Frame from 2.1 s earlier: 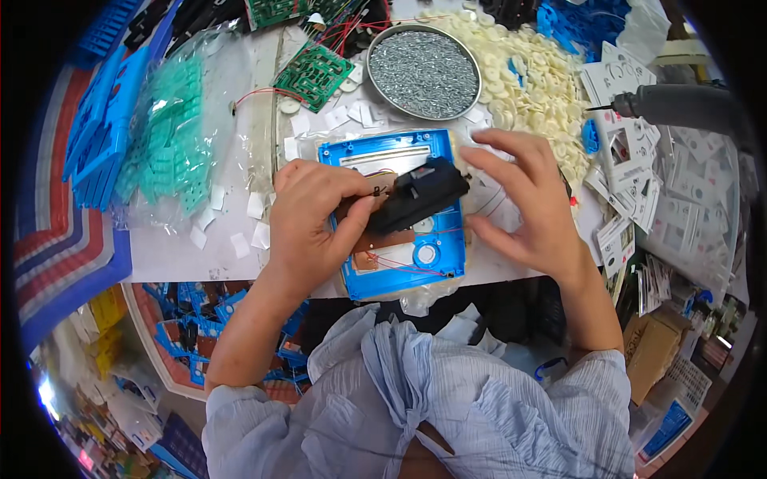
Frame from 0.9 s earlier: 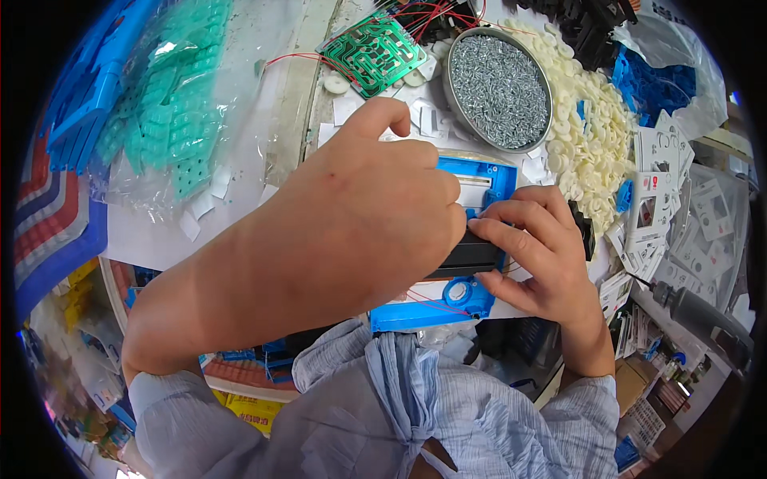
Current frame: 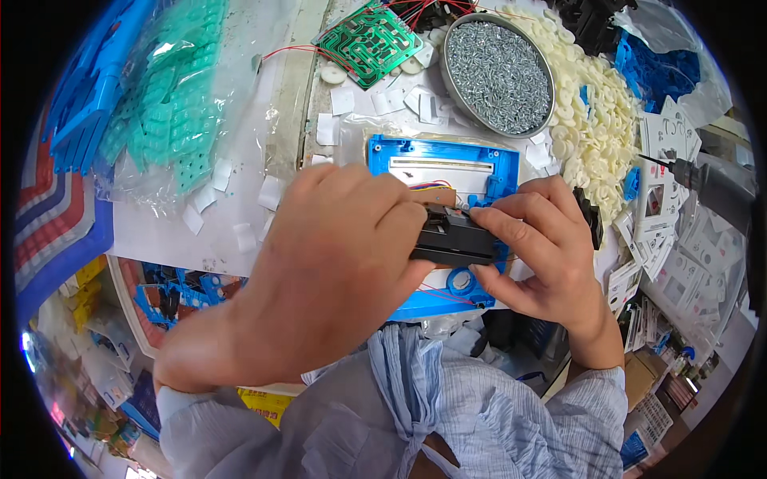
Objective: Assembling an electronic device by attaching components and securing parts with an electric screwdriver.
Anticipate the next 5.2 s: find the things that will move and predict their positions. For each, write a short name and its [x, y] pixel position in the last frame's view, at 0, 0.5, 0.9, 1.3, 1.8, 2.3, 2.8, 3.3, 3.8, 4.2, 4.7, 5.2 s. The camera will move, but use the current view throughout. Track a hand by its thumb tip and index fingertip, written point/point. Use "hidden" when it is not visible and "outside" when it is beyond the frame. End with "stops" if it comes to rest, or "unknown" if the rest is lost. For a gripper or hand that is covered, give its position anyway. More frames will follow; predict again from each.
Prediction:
black plastic mechanism housing: [443, 237] [440, 235] [444, 239] [435, 236] [436, 230] [447, 234] [449, 235] [452, 236] [453, 237] [452, 237] [452, 239] [477, 244]
gray electric screwdriver: [723, 194] [723, 194] [723, 194] [724, 255] [723, 137] [690, 214] [643, 307] [668, 324] [668, 310] [669, 312] [669, 319] [677, 350]
left hand: [405, 264]/[416, 219] [407, 263]/[409, 213] [408, 262]/[415, 212] [393, 256]/[410, 206] [402, 250]/[419, 202] [408, 255]/[423, 206] [415, 260]/[420, 213] [412, 262]/[427, 210] [411, 267]/[428, 213] [409, 267]/[427, 212] [420, 277]/[436, 208] [439, 240]/[457, 229]

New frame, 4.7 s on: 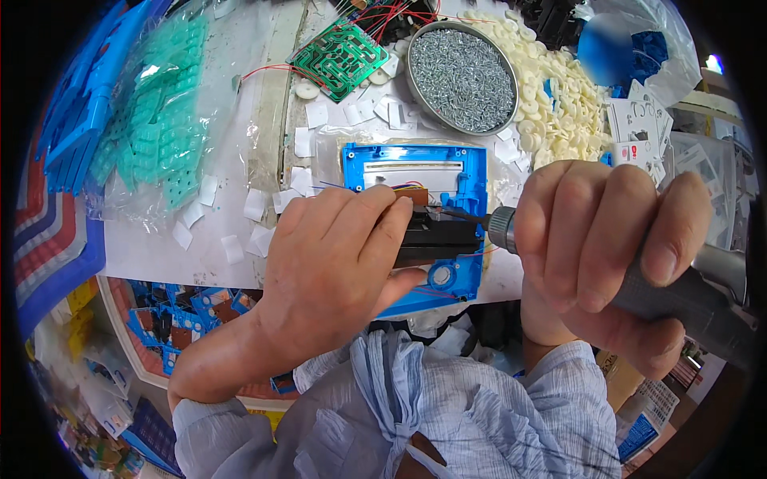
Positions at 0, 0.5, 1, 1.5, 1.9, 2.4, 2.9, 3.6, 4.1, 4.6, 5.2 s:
black plastic mechanism housing: [427, 236] [449, 237] [420, 234] [424, 235] [420, 236] [421, 238] [426, 235] [422, 237] [431, 237] [429, 236] [424, 235]
gray electric screwdriver: [642, 278] [656, 305] [646, 274] [637, 263] [613, 281] [583, 283] [575, 280] [565, 301] [675, 240] [692, 182] [691, 192]
left hand: [400, 276]/[408, 207] [414, 237]/[428, 224] [404, 273]/[407, 211] [401, 266]/[400, 221] [397, 267]/[398, 221] [401, 262]/[398, 223] [401, 252]/[395, 228] [400, 244]/[398, 229] [401, 263]/[401, 227] [396, 258]/[395, 233] [390, 259]/[400, 230]
right hand: [644, 393]/[662, 269] [643, 424]/[667, 299] [658, 366]/[671, 264] [647, 360]/[658, 247] [586, 376]/[595, 253] [537, 380]/[539, 244] [525, 389]/[531, 251] [451, 375]/[447, 275] [695, 336]/[720, 182] [665, 295]/[722, 294] [743, 218]/[732, 144]

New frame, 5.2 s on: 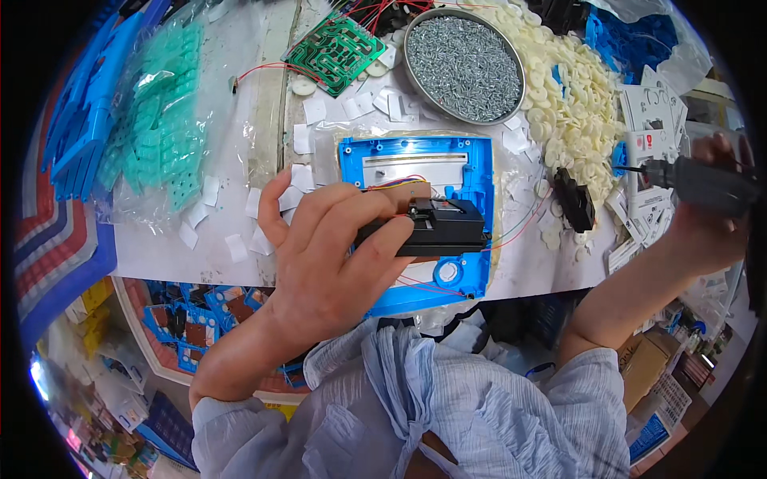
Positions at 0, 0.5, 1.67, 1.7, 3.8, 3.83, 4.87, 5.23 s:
black plastic mechanism housing: [429, 230] [426, 232] [418, 231] [418, 231] hidden hidden [403, 242] [404, 246]
gray electric screwdriver: [709, 187] [688, 192] [643, 270] [642, 269] [687, 75] [698, 98] [629, 275] [630, 280]
left hand: [395, 255]/[403, 226] [394, 263]/[400, 227] [389, 262]/[385, 220] [389, 262]/[385, 219] unknown

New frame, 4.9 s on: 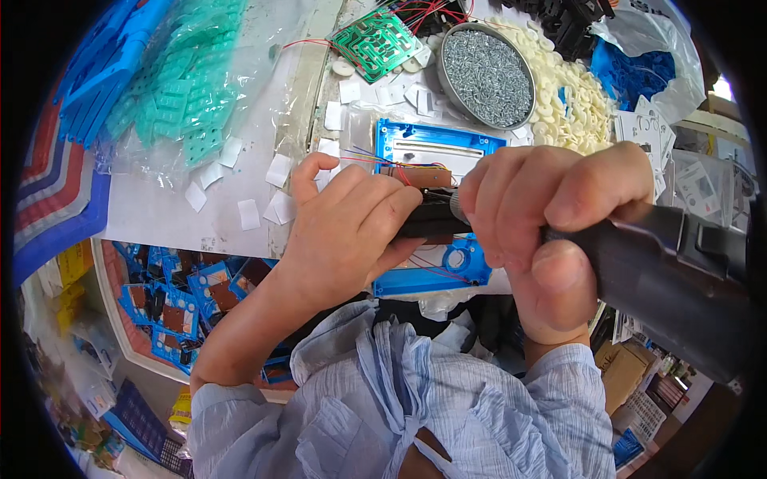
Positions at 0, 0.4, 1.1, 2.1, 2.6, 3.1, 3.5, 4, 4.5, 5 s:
black plastic mechanism housing: [429, 218] [435, 221] [446, 223] [543, 173] [536, 167] stops
gray electric screwdriver: [623, 257] [626, 264] [669, 213] [719, 236] [719, 236] [682, 177] [679, 196] [681, 200] [687, 205] [704, 189]
small wired leaf switch: hidden hidden [438, 205] [406, 117] [404, 142] [391, 166] [393, 170] [393, 171] [394, 173] [411, 185]
left hand: [405, 242]/[413, 201] [411, 246]/[416, 212] [404, 249]/[420, 208] [389, 129]/[393, 117] [385, 147]/[394, 133] [381, 172]/[395, 158] [380, 173]/[400, 160] [381, 175]/[401, 162] [383, 175]/[399, 162] [394, 190]/[397, 178]
right hand: [558, 273]/[572, 183] [533, 284]/[562, 210] [664, 264]/[703, 109] [541, 199]/[559, 167] [699, 344]/[727, 313] [655, 155]/[638, 33] [658, 170]/[632, 62] [658, 194]/[649, 85] [645, 193]/[630, 111] [706, 183]/[700, 109]

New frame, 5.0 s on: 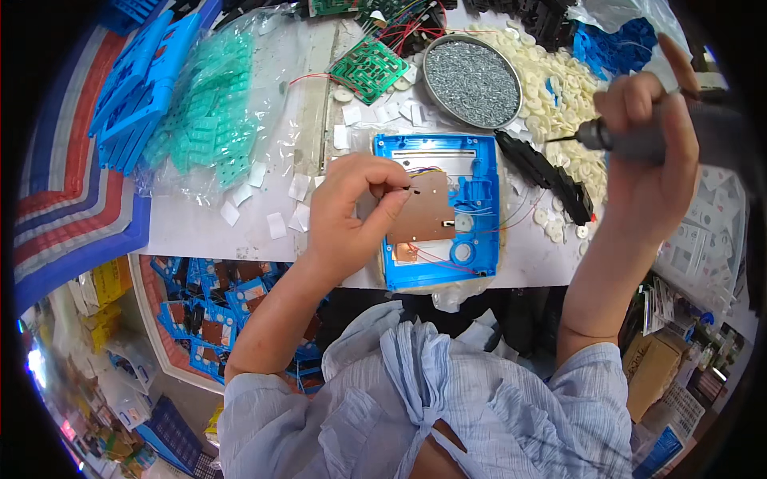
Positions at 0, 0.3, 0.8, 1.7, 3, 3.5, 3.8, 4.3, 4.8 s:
gray electric screwdriver: [677, 134] [698, 142] stops
small wired leaf switch: [410, 189] [432, 193] [428, 192] [428, 208] [431, 209] [427, 206] [427, 204] [429, 200] [428, 198]
left hand: [396, 195]/[396, 184] [418, 202]/[426, 199] [417, 199]/[421, 184] [410, 211]/[411, 205] [415, 213]/[413, 207] [416, 212]/[414, 206] [417, 210]/[415, 204] [417, 207]/[414, 200] [412, 204]/[412, 198]
right hand: [678, 127]/[656, 55] [580, 215]/[593, 173] [448, 204]/[442, 189] [444, 213]/[442, 199] [446, 211]/[436, 198] [442, 211]/[442, 200] [443, 208]/[441, 201] [451, 204]/[444, 194] [453, 205]/[441, 191]

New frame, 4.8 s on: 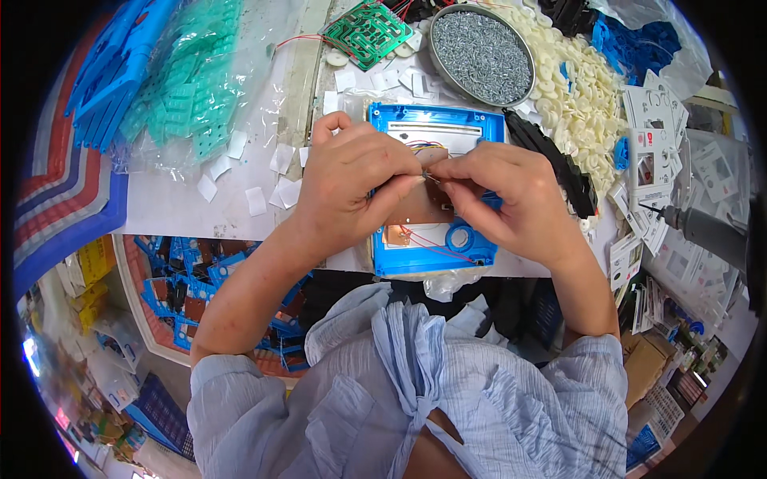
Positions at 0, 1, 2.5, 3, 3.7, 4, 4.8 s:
black plastic mechanism housing: [537, 140] [537, 140] [542, 143] [552, 145] stops
small wired leaf switch: [428, 176] [423, 164] [409, 165] [410, 170] [422, 151] [398, 140] [424, 151]
black plastic mechanism housing: hidden hidden hidden hidden hidden [538, 150] [465, 172]
left hand: [409, 181]/[409, 175] [406, 172]/[405, 167] [393, 168]/[397, 164] [397, 178]/[396, 169] [417, 158]/[413, 155] [383, 147]/[382, 138] [407, 161]/[402, 157]
right hand: [455, 186]/[443, 169] [456, 203]/[439, 166] [562, 169]/[572, 139] [567, 187]/[580, 150] unknown

